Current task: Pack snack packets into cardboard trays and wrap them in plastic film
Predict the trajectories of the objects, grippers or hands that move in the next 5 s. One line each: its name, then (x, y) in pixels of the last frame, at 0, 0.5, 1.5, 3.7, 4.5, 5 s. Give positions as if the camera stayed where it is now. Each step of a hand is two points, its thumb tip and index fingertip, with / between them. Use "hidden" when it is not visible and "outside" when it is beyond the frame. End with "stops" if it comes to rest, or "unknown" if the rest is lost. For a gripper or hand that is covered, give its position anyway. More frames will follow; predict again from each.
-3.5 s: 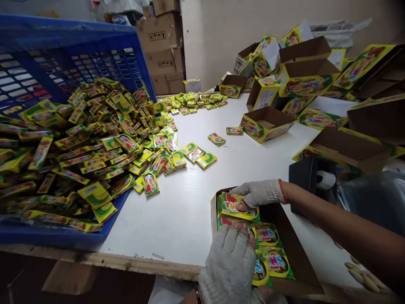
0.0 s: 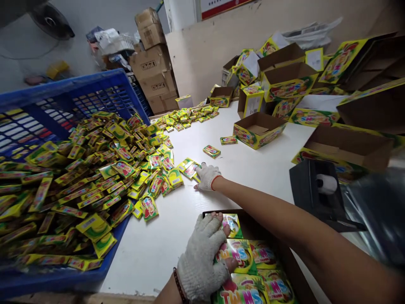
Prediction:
stack of yellow snack packets: (233, 241) (224, 237) stops
yellow snack packet: (197, 175) (230, 177) hidden hidden hidden hidden
yellow snack packet: (149, 209) (149, 209) (149, 209) (153, 206) (266, 285) hidden
left hand: (236, 259)/(233, 230) (230, 256)/(230, 226) (222, 254)/(226, 227) (153, 213)/(143, 201) outside/(248, 284) (181, 236)/(180, 216)
right hand: (194, 188)/(196, 172) (235, 178)/(236, 169) (246, 228)/(242, 222) (258, 222)/(254, 206) (281, 285)/(265, 264) unknown

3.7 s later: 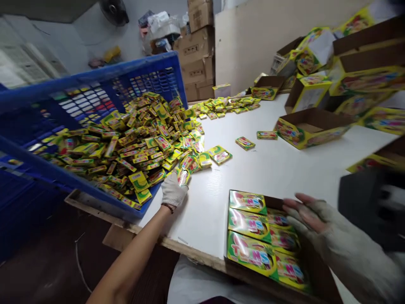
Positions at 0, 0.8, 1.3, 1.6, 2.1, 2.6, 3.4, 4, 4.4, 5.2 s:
yellow snack packet: (184, 177) (288, 264) hidden hidden hidden hidden hidden hidden hidden hidden
yellow snack packet: hidden hidden hidden hidden (267, 194) (280, 234) hidden hidden hidden hidden
yellow snack packet: hidden (186, 180) (186, 180) (186, 180) (186, 180) (186, 180) (255, 187) (285, 213) (285, 212) (276, 213)
left hand: (183, 183)/(176, 171) (248, 269)/(271, 251) (209, 203)/(210, 188) (178, 181)/(176, 176) (262, 210)/(267, 196) (245, 237)/(252, 216) (238, 197)/(238, 175) (259, 240)/(255, 207) stops
right hand: (294, 207)/(290, 196) (304, 267)/(288, 249) unknown

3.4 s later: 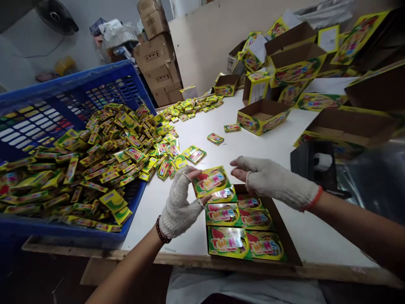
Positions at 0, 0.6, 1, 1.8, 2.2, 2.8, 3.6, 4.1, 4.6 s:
yellow snack packet: (211, 182) (249, 196) (249, 195) (244, 197) hidden hidden hidden hidden hidden
yellow snack packet: (172, 168) (172, 168) (172, 168) (172, 168) (172, 168) (195, 152) (252, 223) hidden hidden
yellow snack packet: (164, 170) (164, 170) (164, 170) (164, 170) (164, 170) (164, 170) (165, 165) (166, 169) (184, 179)
left hand: (206, 193)/(200, 173) (236, 227)/(229, 197) (235, 226)/(228, 197) (236, 226)/(228, 196) (203, 180)/(196, 168) (181, 155)/(187, 153) (175, 173)/(171, 169) (169, 173)/(164, 170) unknown
right hand: (231, 171)/(229, 172) (257, 190)/(249, 189) (257, 191)/(250, 188) (255, 206)/(245, 202) (252, 214)/(240, 204) (233, 185)/(229, 187) (263, 237)/(257, 236) unknown

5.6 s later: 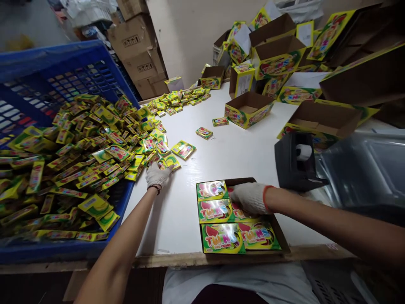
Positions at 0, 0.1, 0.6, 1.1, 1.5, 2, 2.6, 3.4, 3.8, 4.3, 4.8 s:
yellow snack packet: (163, 164) (161, 163) (232, 174) (240, 191) hidden hidden hidden hidden hidden hidden hidden
yellow snack packet: (172, 162) (172, 162) (172, 162) (172, 162) (172, 162) (172, 159) (195, 159) (238, 166) (245, 168) (251, 233) (247, 235)
yellow snack packet: (186, 151) (186, 151) (186, 151) (186, 151) (186, 151) (186, 151) (186, 151) (189, 153) (185, 187) (218, 195) (216, 194)
left hand: (170, 166)/(161, 166) (167, 165)/(159, 163) (218, 183)/(225, 157) (221, 197)/(218, 183) (186, 168)/(177, 160) (174, 163)/(167, 158) (203, 166)/(197, 159) (190, 160)/(190, 157) (185, 188)/(184, 186) (215, 193)/(217, 186) (214, 191)/(219, 187)
right hand: (250, 208)/(243, 211) (245, 211)/(243, 212) (235, 163)/(229, 163) (246, 184)/(243, 187) (248, 204)/(244, 204) (247, 194)/(236, 194) (218, 166)/(206, 163) (250, 164)/(237, 159) (255, 165)/(248, 162) (269, 235)/(254, 226) (255, 235)/(246, 231)

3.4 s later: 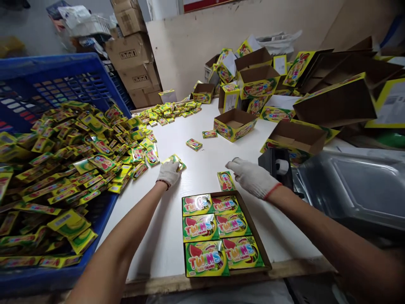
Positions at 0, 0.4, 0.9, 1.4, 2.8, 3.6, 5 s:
yellow snack packet: (226, 180) (233, 182) (237, 251) (234, 253) hidden hidden hidden
yellow snack packet: (179, 165) (174, 200) (204, 212) (203, 212) hidden hidden hidden
yellow snack packet: (171, 160) (171, 160) (171, 160) (171, 160) (193, 165) (205, 204) hidden
left hand: (180, 172)/(180, 169) (173, 202)/(172, 199) (199, 210)/(204, 201) (200, 208)/(206, 202) (189, 168)/(195, 168) (203, 204)/(205, 196) (173, 173)/(171, 164)
right hand: (236, 178)/(225, 172) (242, 179)/(236, 175) (254, 254)/(241, 243) (242, 253)/(233, 249) (223, 191)/(218, 189) (225, 195)/(222, 197) (231, 235)/(216, 207)

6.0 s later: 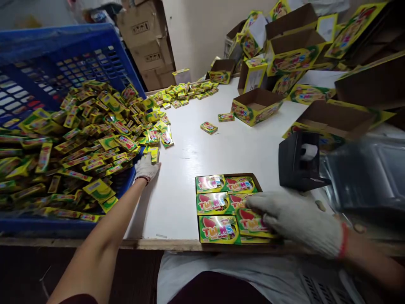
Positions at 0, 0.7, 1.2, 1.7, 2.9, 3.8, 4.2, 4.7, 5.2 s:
yellow snack packet: (152, 155) (227, 171) (241, 202) hidden hidden hidden hidden hidden hidden
yellow snack packet: (145, 166) (145, 166) (174, 165) (219, 163) hidden hidden hidden hidden hidden
clear plastic film cover: (370, 176) (370, 176) (370, 176) (370, 176) (370, 176) outside outside (233, 173) (236, 208)
left hand: (165, 156)/(157, 156) (218, 177)/(206, 167) (165, 163)/(160, 157) (210, 161)/(213, 160) (246, 201)/(237, 178) (243, 201)/(236, 178) (233, 187)/(231, 168) (203, 163)/(204, 162) (197, 176)/(201, 181)
right hand: (267, 211)/(255, 211) (249, 199)/(244, 191) (244, 189)/(249, 199) (239, 169)/(232, 168) (323, 156)/(319, 161) (375, 181)/(388, 187) outside (249, 156)/(255, 158) (249, 176)/(242, 175)

